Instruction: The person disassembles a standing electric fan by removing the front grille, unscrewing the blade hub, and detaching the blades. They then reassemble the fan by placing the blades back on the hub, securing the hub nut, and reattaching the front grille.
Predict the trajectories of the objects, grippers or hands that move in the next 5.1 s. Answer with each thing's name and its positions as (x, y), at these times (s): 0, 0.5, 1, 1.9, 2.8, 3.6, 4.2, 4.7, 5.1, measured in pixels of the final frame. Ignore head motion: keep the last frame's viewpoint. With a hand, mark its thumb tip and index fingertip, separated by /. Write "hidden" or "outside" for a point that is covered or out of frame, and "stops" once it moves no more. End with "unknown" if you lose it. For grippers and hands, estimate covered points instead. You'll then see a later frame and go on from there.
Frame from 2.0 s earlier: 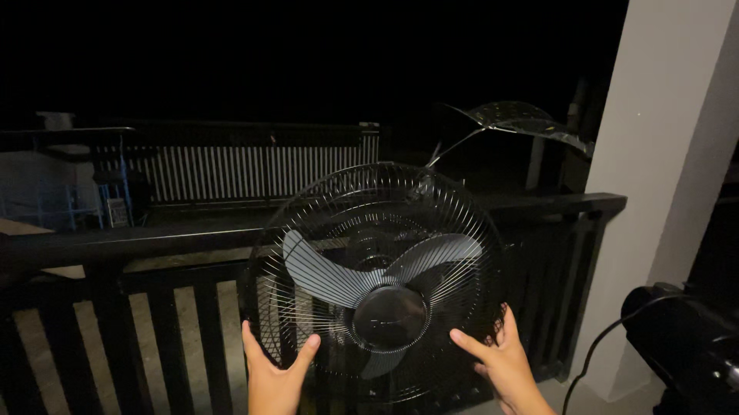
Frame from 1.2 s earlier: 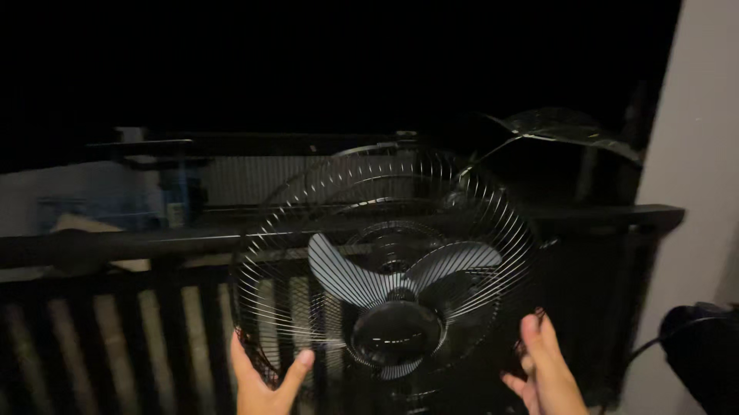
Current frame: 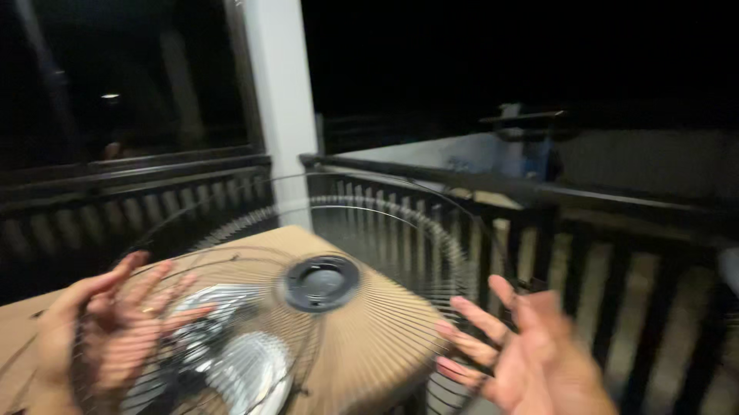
black wire front fan grille: (314, 293) (183, 351) (208, 364) (261, 304) hidden hidden hidden hidden hidden
left hand: (101, 282)/(146, 255) outside/(3, 354) outside/(21, 376) (386, 343)/(394, 323) outside outside outside outside outside
right hand: (533, 290)/(480, 275) (310, 363)/(332, 325) (320, 353)/(331, 326) (521, 368)/(519, 357) outside outside outside outside outside

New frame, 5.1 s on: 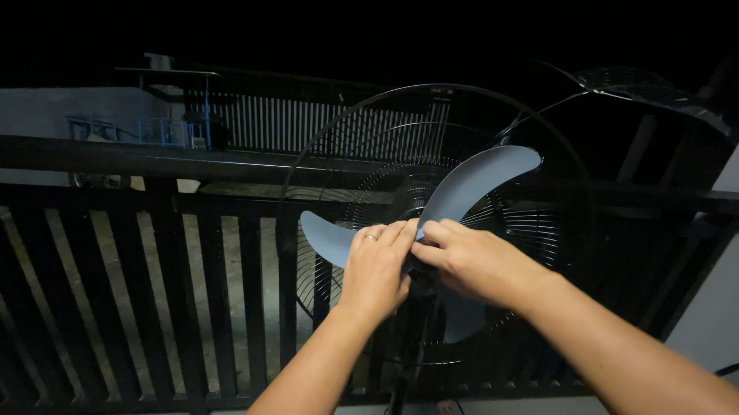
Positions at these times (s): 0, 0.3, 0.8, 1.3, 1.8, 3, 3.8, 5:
right hand: (448, 273)/(416, 248) (421, 284)/(434, 245) (419, 275)/(443, 248) (431, 273)/(436, 242) (421, 269)/(438, 257) (429, 289)/(459, 271) (439, 285)/(445, 249) (426, 282)/(443, 249)

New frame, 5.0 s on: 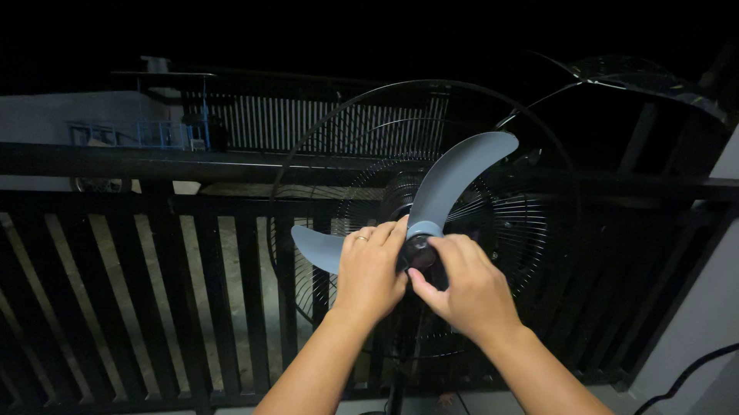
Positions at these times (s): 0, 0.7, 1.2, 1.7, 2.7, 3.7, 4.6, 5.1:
left hand: (402, 272)/(407, 215) (402, 274)/(406, 215) (405, 276)/(408, 216) (398, 272)/(407, 216) (409, 270)/(401, 241) (413, 275)/(393, 235) (386, 280)/(392, 231) (386, 284)/(397, 235)
right hand: (416, 276)/(433, 243) (415, 279)/(448, 266) (415, 276)/(445, 247) (418, 281)/(432, 239) (438, 272)/(440, 243) (440, 278)/(440, 247) (432, 276)/(433, 233) (420, 279)/(434, 235)

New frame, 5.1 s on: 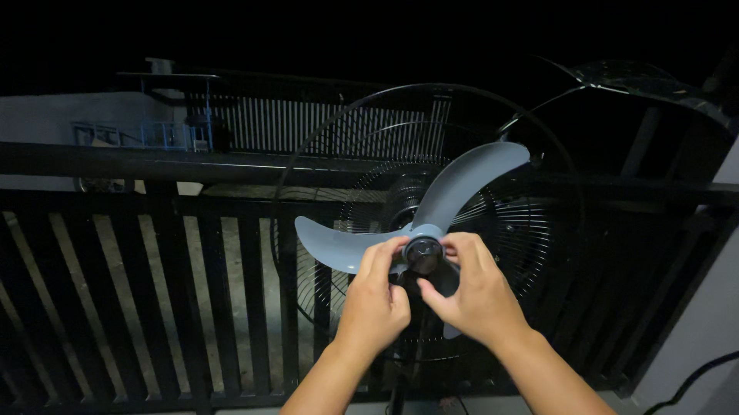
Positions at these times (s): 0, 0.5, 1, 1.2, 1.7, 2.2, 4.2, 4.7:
right hand: (426, 282)/(440, 238) (419, 280)/(442, 241) (414, 279)/(442, 247) (425, 281)/(436, 245) (426, 281)/(433, 243) (433, 286)/(425, 244) unknown

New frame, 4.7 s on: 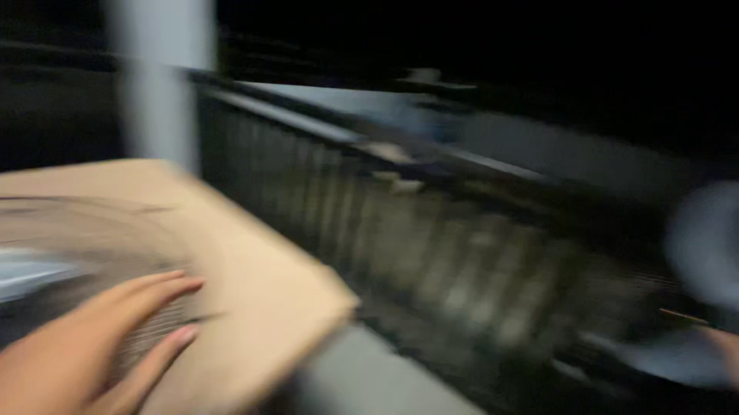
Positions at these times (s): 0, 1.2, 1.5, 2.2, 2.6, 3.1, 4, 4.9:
grey three-blade fan propeller: (707, 311) (732, 317) (732, 325) outside (735, 350) (639, 316) (209, 220) (125, 311)
left hand: (199, 330)/(201, 275) outside outside outside outside (688, 312)/(687, 313) (162, 402)/(123, 278) outside/(114, 361)
right hand: (624, 323)/(684, 312) outside outside outside outside (728, 335)/(712, 316) (184, 307)/(186, 290) outside/(193, 394)

